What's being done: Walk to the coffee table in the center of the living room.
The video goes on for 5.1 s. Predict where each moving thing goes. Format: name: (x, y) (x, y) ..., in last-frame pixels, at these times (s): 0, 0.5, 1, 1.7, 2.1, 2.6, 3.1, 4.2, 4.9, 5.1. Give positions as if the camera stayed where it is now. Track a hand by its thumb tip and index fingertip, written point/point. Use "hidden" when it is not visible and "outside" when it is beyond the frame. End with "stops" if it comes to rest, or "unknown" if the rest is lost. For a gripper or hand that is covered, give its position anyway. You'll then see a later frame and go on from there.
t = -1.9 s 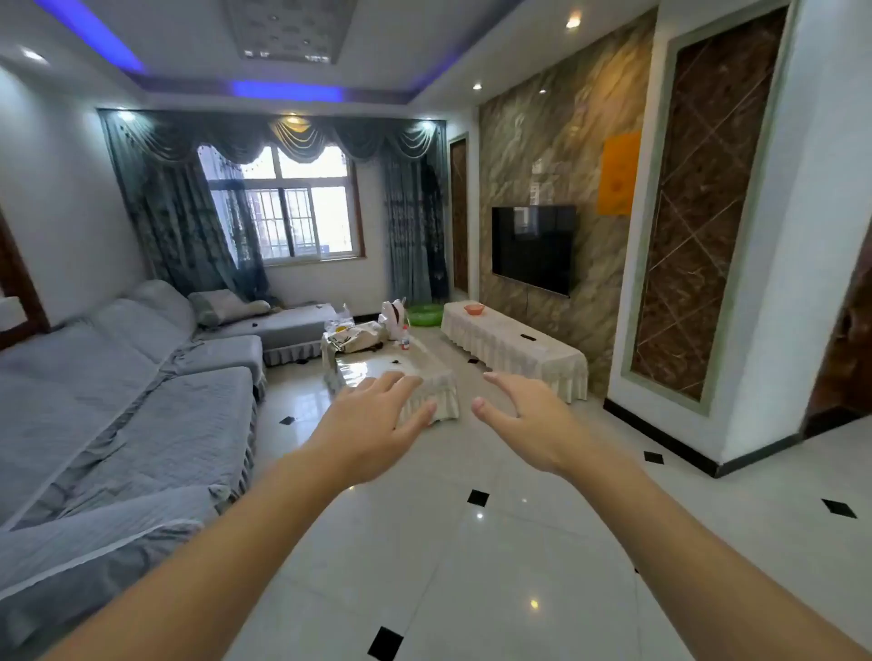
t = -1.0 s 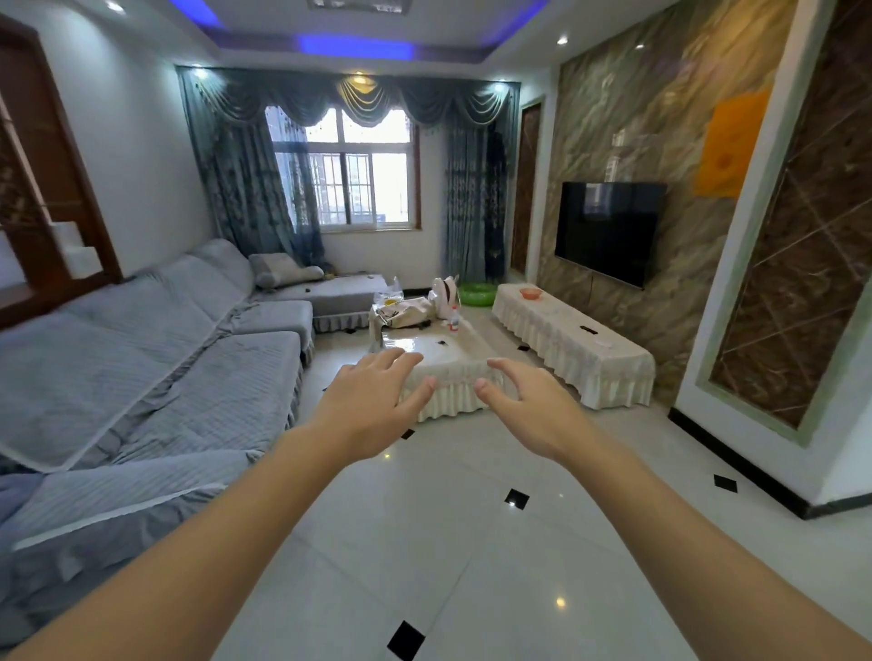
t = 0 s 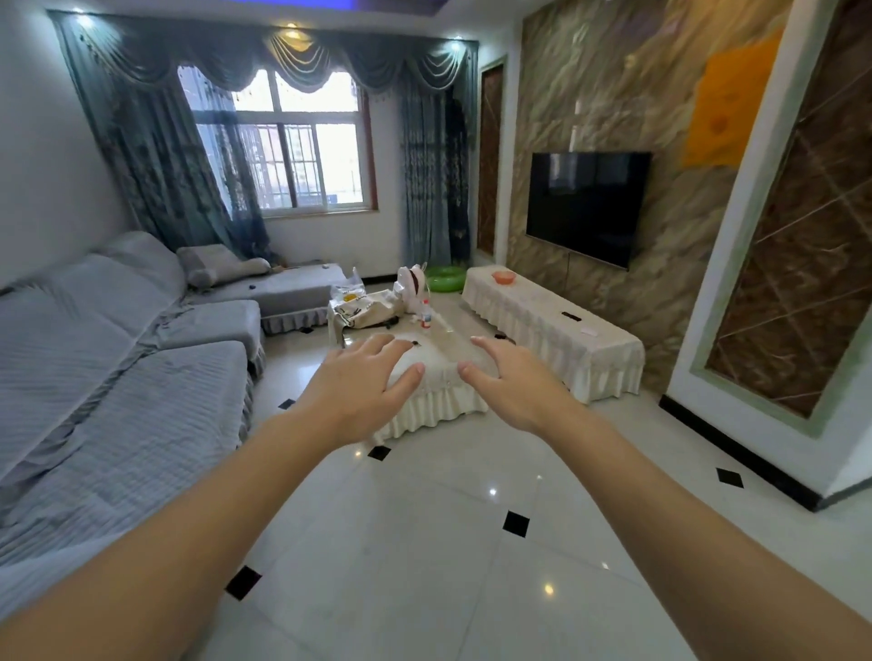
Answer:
left hand: (418, 365)/(412, 342) (462, 308)/(451, 299) (462, 276)/(457, 270) (500, 248)/(494, 248) (502, 238)/(496, 240) (506, 227)/(503, 226) (520, 224)/(519, 224) (485, 214)/(480, 216) (450, 227)/(442, 229) (443, 227)/(434, 232)
right hand: (461, 358)/(473, 329) (489, 302)/(495, 284) (480, 277)/(489, 267) (513, 246)/(521, 241) (512, 236)/(517, 232) (517, 225)/(522, 223) (531, 222)/(535, 221) (491, 212)/(491, 212) (455, 224)/(448, 225) (445, 224)/(437, 226)

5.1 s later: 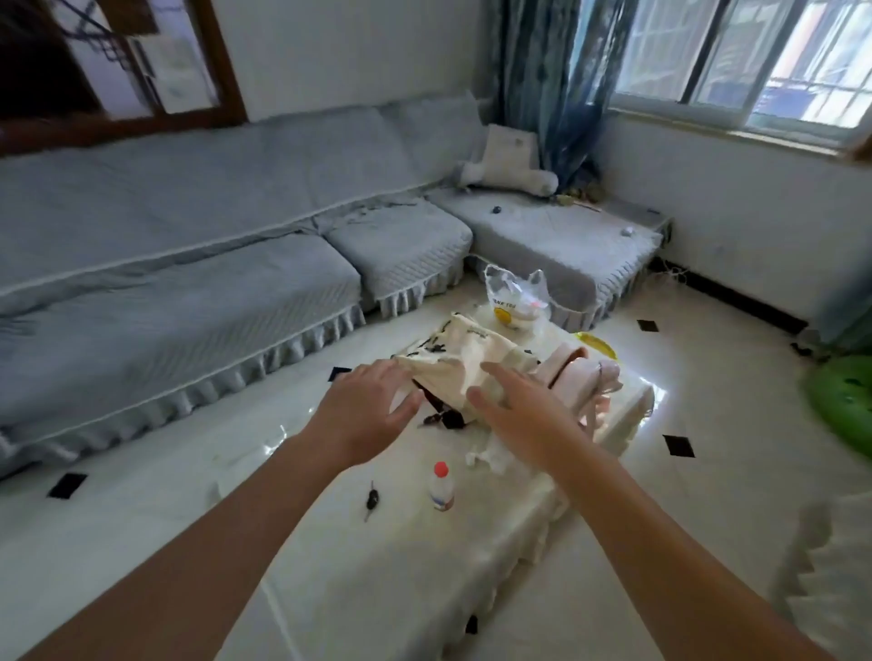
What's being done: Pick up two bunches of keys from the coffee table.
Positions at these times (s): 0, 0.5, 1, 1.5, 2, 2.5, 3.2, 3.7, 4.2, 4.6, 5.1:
small key bunch with black head: (372, 500) (372, 500) (372, 500) (372, 500) (372, 500) (372, 500) (380, 494) (391, 484) (401, 457) (402, 460) (410, 465)
key bunch with black fob: (432, 420) (432, 420) (432, 420) (432, 420) (432, 420) (432, 420) (432, 420) (432, 420) (426, 421) (427, 435) (428, 452)
left hand: (418, 392)/(410, 371) (346, 361)/(341, 347) (362, 354)/(347, 351) (389, 423)/(376, 426) (388, 472)/(374, 472) (388, 487)/(375, 485) (385, 500)/(378, 488) (388, 477)/(389, 474) (400, 443)/(400, 446) (401, 445)/(400, 448) (409, 452)/(407, 455)
right hand: (470, 383)/(480, 354) (391, 345)/(403, 326) (388, 338)/(390, 328) (396, 395)/(395, 395) (394, 435)/(393, 434) (405, 451)/(405, 447) (411, 449)/(410, 445) (411, 445)/(411, 441) (420, 421)/(420, 413) (433, 430)/(427, 425) (434, 439)/(431, 439)

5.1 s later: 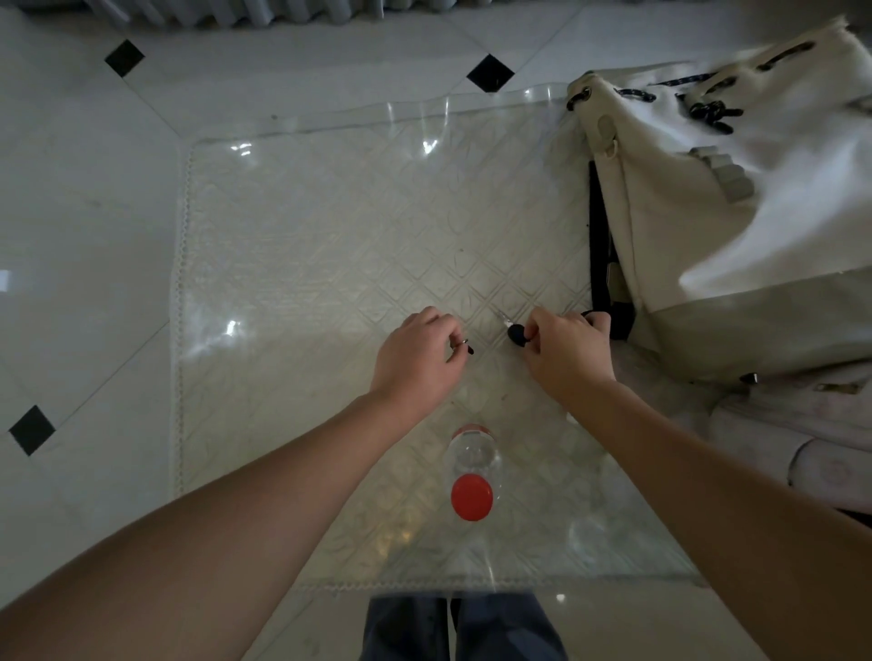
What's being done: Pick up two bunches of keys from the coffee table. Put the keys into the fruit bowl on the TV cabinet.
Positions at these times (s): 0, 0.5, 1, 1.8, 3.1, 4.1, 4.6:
small key bunch with black head: (463, 346) (422, 351) hidden hidden hidden hidden hidden
key bunch with black fob: (518, 333) (535, 332) (722, 215) hidden hidden hidden hidden
left hand: (463, 342)/(456, 345) (425, 339)/(415, 345) unknown
right hand: (538, 339)/(532, 335) (557, 325)/(545, 317) unknown

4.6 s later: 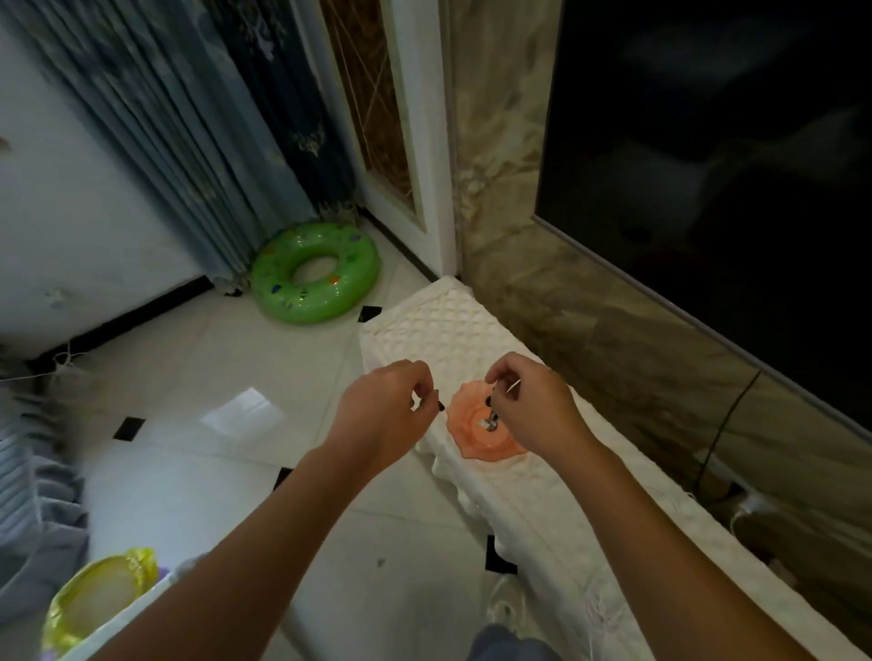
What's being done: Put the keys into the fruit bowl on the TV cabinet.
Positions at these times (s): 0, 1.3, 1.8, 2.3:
small key bunch with black head: (437, 405) (459, 415) (465, 423) (475, 421)
key bunch with black fob: (492, 408) (479, 410) (481, 424) (483, 431)
left hand: (435, 390)/(428, 396) (455, 411)/(454, 414) (461, 415)/(461, 418) (470, 421)/(469, 424)
right hand: (498, 382)/(488, 379) (485, 404)/(481, 398) (480, 432)/(477, 418) (475, 432)/(475, 430)

